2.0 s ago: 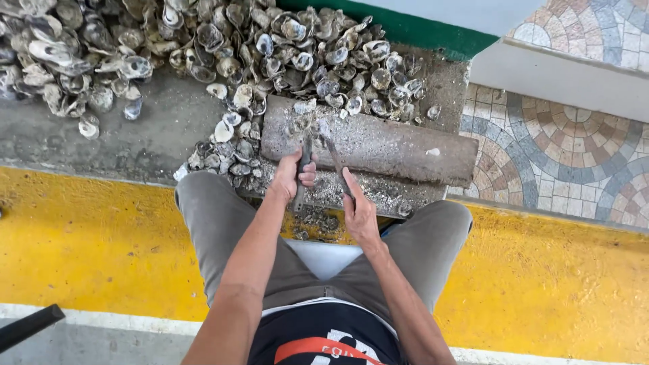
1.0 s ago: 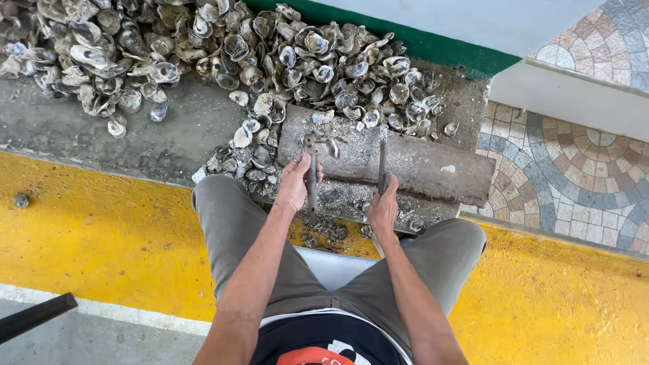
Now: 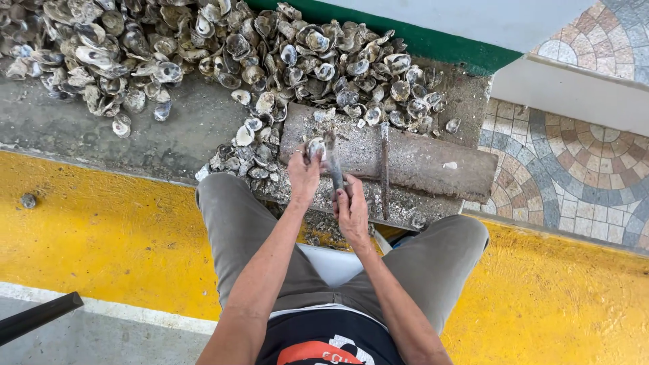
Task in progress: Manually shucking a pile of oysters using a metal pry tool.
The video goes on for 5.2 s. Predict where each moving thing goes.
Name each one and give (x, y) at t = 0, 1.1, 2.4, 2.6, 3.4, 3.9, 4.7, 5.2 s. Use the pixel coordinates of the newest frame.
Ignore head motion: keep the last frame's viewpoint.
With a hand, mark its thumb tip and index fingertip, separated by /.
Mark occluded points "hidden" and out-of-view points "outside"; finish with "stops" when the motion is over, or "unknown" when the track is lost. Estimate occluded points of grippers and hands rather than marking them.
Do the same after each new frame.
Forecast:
grey metal pipe tool with spike: (336, 170) (358, 184) (372, 174) (371, 174) (385, 166) (338, 161) (341, 150) (343, 151)
rusty flat metal bar: (385, 171) (385, 171) (385, 171) (385, 171) (385, 171) (385, 171) (393, 161) (400, 154)
pale oyster shell: (316, 150) (288, 164) hidden hidden hidden hidden hidden hidden
left hand: (318, 150)/(313, 143) (280, 157)/(280, 157) (333, 46)/(333, 37) (348, 58)/(367, 44) (343, 139)/(340, 136) (343, 158)/(343, 159) (345, 152)/(345, 150) (345, 151)/(345, 148)
right hand: (340, 189)/(341, 176) (359, 198)/(360, 191) (370, 188)/(375, 177) (368, 187)/(373, 176) (385, 173)/(378, 171) (373, 182)/(379, 164) (395, 177)/(401, 177) (403, 172)/(402, 174)

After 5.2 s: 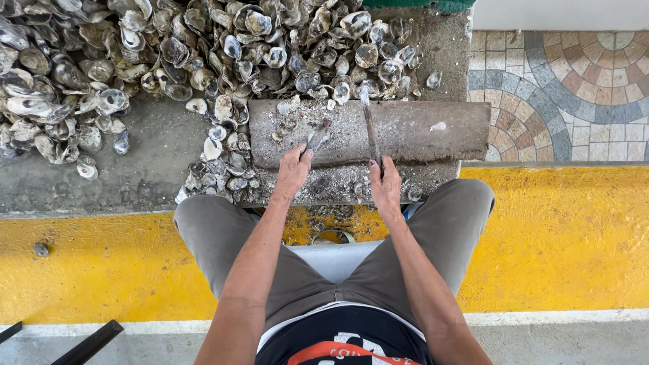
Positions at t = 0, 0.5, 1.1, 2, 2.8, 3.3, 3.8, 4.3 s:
grey metal pipe tool with spike: (307, 150) (308, 148) (308, 149) (307, 151) (284, 158) (290, 163) (290, 162) (300, 159)
rusty flat metal bar: (371, 137) (352, 127) (342, 138) (342, 144) (359, 143) (322, 155) (323, 154) (352, 142)
blue-white oyster shell: (318, 137) (318, 137) (318, 137) (318, 137) (291, 118) (290, 121) (294, 121) (285, 163)
left hand: (309, 151)/(309, 146) (312, 150)/(307, 144) (312, 151)/(308, 146) (308, 148)/(304, 148) (274, 149)/(292, 163) (286, 152)/(294, 167) (283, 150)/(292, 167) (304, 161)/(301, 156)
right hand: (373, 162)/(374, 163) (359, 165)/(367, 146) (355, 168)/(362, 145) (355, 175)/(354, 148) (355, 186)/(366, 160) (336, 185)/(335, 157) (338, 181)/(338, 153) (365, 186)/(372, 149)

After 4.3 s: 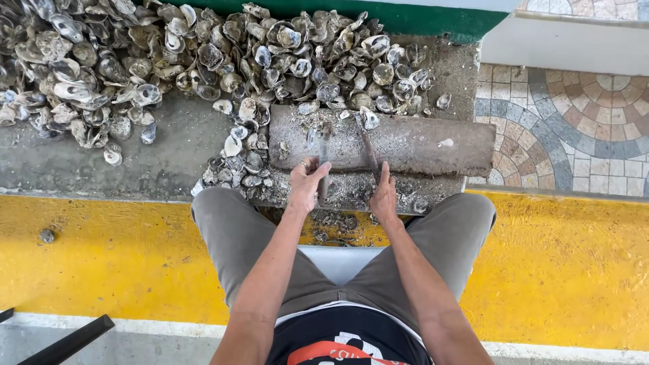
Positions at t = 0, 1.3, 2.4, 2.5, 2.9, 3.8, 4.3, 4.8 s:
grey metal pipe tool with spike: (323, 162) (339, 179) (380, 177) (379, 178) (381, 172) (384, 166) (373, 174) (359, 177)
blue-white oyster shell: (309, 165) (309, 138) (153, 109) hidden hidden hidden hidden hidden
white oyster shell with dark spot: (369, 120) (369, 120) (369, 120) (369, 120) (369, 120) (376, 88) (355, 109) (348, 139)
left hand: (328, 164)/(324, 161) (313, 136)/(313, 129) (128, 117)/(144, 114) (31, 75)/(53, 68) (279, 83)/(279, 84) (352, 121)/(350, 113) (332, 133)/(328, 128) (346, 170)/(342, 154)
right hand: (380, 196)/(389, 161) (341, 193)/(344, 172) (382, 192)/(375, 188) (381, 193)/(374, 188) (381, 187)/(375, 184) (382, 181)/(376, 178) (371, 189)/(368, 184) (350, 201)/(367, 187)

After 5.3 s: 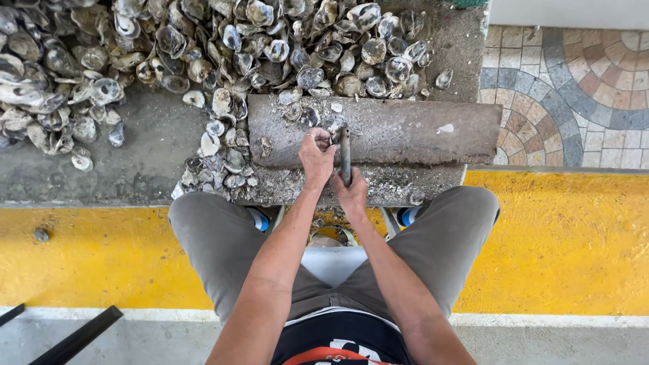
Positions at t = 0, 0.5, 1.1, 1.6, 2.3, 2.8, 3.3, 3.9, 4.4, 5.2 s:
grey metal pipe tool with spike: (346, 160) (364, 151) (382, 124) stops
rusty flat metal bar: (351, 135) (351, 135) (328, 172) (351, 148) (351, 147) (345, 155) (342, 164) (356, 161) (353, 157) (329, 141)
white oyster shell with dark spot: (334, 135) (343, 135) (337, 129) (325, 127) (328, 132) (326, 128) (322, 139) (319, 123) (319, 123) (311, 122)
left hand: (332, 146)/(326, 136) (336, 143)/(330, 133) (334, 140)/(324, 129) (318, 133)/(312, 123) (321, 131)/(311, 138) (320, 132)/(310, 138) (319, 138)/(308, 137) (304, 145)/(307, 139) (312, 129)/(306, 130) (310, 130)/(308, 129)
right hand: (334, 177)/(340, 177) (359, 164)/(362, 160) (327, 182)/(342, 166) (352, 179)/(353, 171) (356, 176)/(361, 148) (352, 181)/(357, 154) (351, 182)/(355, 157) (355, 182)/(359, 163) (354, 176)/(359, 150) (341, 165)/(344, 137)

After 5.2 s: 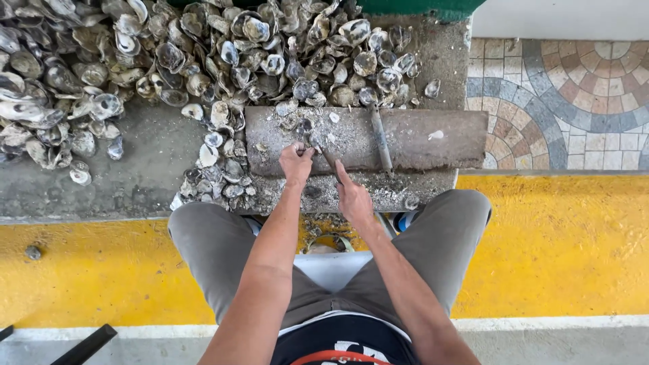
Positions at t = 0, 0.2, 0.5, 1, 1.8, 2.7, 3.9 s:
rusty flat metal bar: (333, 165) (339, 169) (335, 165) (330, 188) (365, 171) stops
white oyster shell with dark spot: (313, 145) (317, 145) (314, 140) (300, 146) hidden (146, 191) (146, 191)
brown oyster shell: (344, 96) (344, 96) (344, 96) (344, 96) (344, 96) (344, 95) (311, 158)
left hand: (313, 152)/(310, 152) (313, 151)/(310, 152) (312, 150)/(308, 149) (297, 155)/(292, 149) (340, 161)/(341, 121) (330, 109)/(346, 99) (308, 154)/(310, 139)
right hand: (343, 186)/(346, 159) (342, 186)/(343, 161) (342, 185)/(343, 158) (344, 208)/(344, 182) (365, 193)/(373, 170) (361, 190)/(371, 165) (362, 191)/(369, 164)

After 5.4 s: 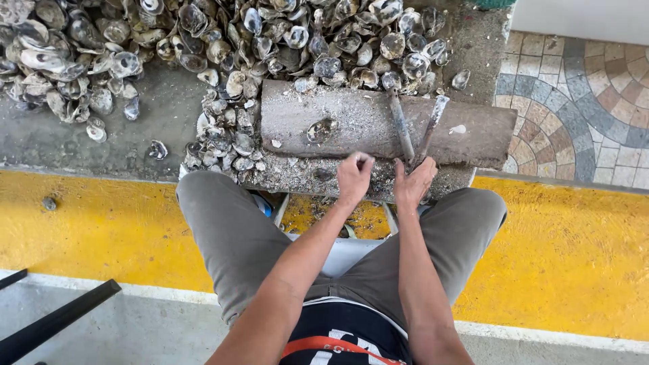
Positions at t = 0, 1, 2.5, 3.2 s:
grey metal pipe tool with spike: (402, 129) (319, 145) (310, 130) (312, 130)
rusty flat metal bar: (425, 140) (353, 188) (359, 105) (339, 136)
left hand: (370, 159)/(369, 163) (323, 152)/(326, 146) (309, 133)/(308, 122) (309, 134)/(306, 125)
right hand: (397, 162)/(417, 161) (335, 189)/(344, 191) (358, 137)/(365, 109) (345, 151)/(347, 124)

